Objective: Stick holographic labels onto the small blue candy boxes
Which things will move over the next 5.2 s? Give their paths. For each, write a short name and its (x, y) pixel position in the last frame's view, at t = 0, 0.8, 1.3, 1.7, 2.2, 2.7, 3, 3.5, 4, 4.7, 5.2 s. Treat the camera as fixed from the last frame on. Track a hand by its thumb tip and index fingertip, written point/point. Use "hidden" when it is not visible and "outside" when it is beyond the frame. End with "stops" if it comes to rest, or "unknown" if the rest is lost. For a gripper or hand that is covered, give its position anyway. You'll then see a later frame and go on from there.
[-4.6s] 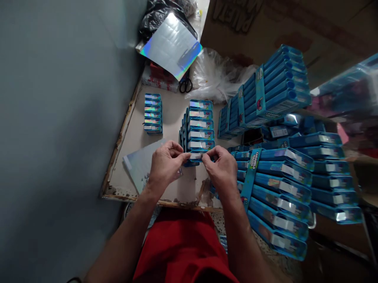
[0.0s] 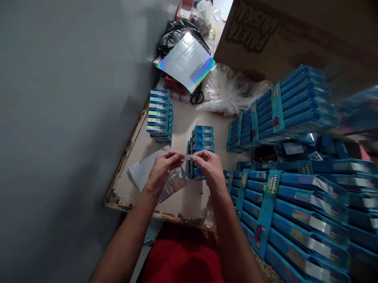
partly used holographic label sheet: (152, 175) (152, 175) (152, 175) (152, 175) (152, 175) (152, 175) (159, 178) (152, 184) (151, 183) (151, 174) (151, 174)
holographic label strip: (188, 157) (199, 130) (201, 129) stops
holographic label strip: hidden hidden hidden hidden hidden hidden hidden hidden (138, 177) (177, 168) (199, 145)
left hand: (181, 153)/(180, 155) (198, 126)/(192, 129) (193, 132)/(191, 135) (196, 139)/(191, 144) (197, 136)/(189, 139) (182, 146)/(177, 147) (141, 169)/(136, 166) (132, 169)/(134, 168) (127, 168)/(129, 167) (172, 167)/(172, 168) (193, 143)/(190, 146)
right hand: (191, 156)/(193, 159) (204, 130)/(206, 133) (207, 123)/(214, 128) (202, 131)/(210, 131) (206, 135)/(212, 132) unknown

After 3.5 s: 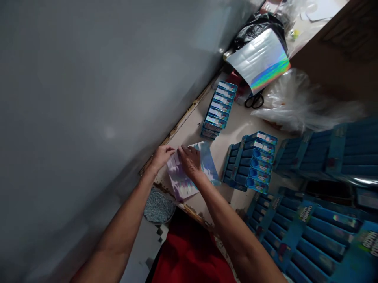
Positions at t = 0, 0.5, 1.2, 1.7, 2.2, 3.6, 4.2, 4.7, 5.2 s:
partly used holographic label sheet: (190, 173) (189, 171) (192, 163) (192, 163) (192, 163) (192, 163) (191, 171) (182, 182) (181, 178)
holographic label strip: hidden (180, 161) (232, 168) (256, 151) (258, 154) stops
left hand: (175, 152)/(176, 152) (170, 149)/(171, 149) (229, 166)/(222, 166) (254, 147)/(246, 150) (250, 150)/(237, 146) (252, 159)/(242, 161) (180, 152)/(178, 152) (175, 151)/(175, 150) (170, 156)/(171, 155)
right hand: (181, 156)/(178, 148) (184, 166)/(184, 169) (245, 173)/(241, 176) (268, 154)/(265, 157) (270, 154)/(281, 159) (263, 162)/(276, 165) (215, 169)/(212, 166) (201, 160)/(199, 154) (179, 158)/(178, 152)

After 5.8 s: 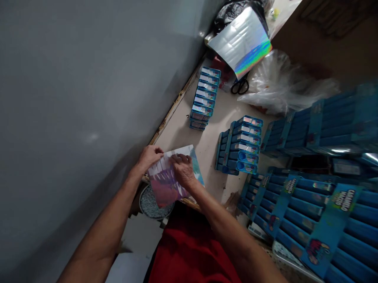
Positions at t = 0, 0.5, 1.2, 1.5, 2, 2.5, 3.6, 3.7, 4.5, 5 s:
partly used holographic label sheet: (174, 176) (177, 173) (197, 160) stops
holographic label strip: hidden hidden (211, 170) (224, 173) (230, 166) (230, 172) (250, 165) (249, 159) (249, 156) (257, 159)
holographic label strip: hidden hidden hidden hidden (211, 170) (195, 148) hidden hidden hidden hidden
left hand: (163, 155)/(163, 154) (164, 153)/(164, 153) (198, 157)/(202, 160) (220, 164)/(215, 158) (222, 154)/(214, 156) (195, 139)/(188, 143) (239, 162)/(232, 162) (239, 157)/(234, 157) (236, 150)/(234, 155) (229, 155)/(220, 154)
right hand: (173, 165)/(169, 160) (174, 163)/(173, 160) (213, 173)/(214, 173) (229, 179)/(229, 178) (235, 175)/(232, 168) (236, 170)/(234, 168) (257, 165)/(253, 170) (255, 160)/(252, 165) (263, 156)/(273, 156) (293, 146)/(283, 157)

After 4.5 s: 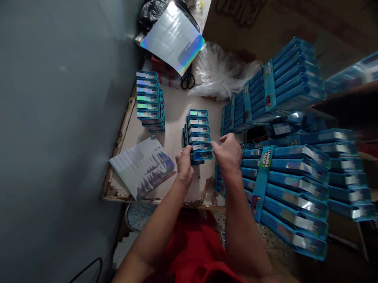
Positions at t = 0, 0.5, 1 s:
left hand: (191, 144)/(191, 148) (184, 151)/(178, 152) (191, 166)/(188, 169)
right hand: (212, 142)/(220, 140) (215, 132)/(217, 141) (203, 164)/(211, 157)

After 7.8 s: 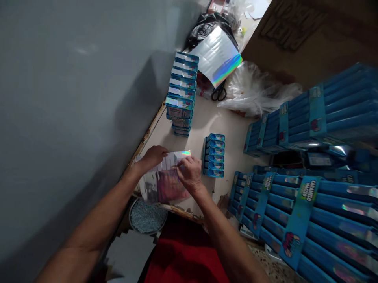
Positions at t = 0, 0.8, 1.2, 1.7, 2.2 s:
holographic label strip: hidden (212, 142) (215, 135) stops
left hand: (166, 155)/(168, 157) (208, 141)/(202, 144) (210, 133)/(205, 136) (211, 133)/(205, 138) (172, 155)/(167, 149)
right hand: (178, 167)/(178, 167) (217, 142)/(217, 145) (219, 136)/(218, 138) (218, 136)/(221, 136) (210, 143)/(209, 140)

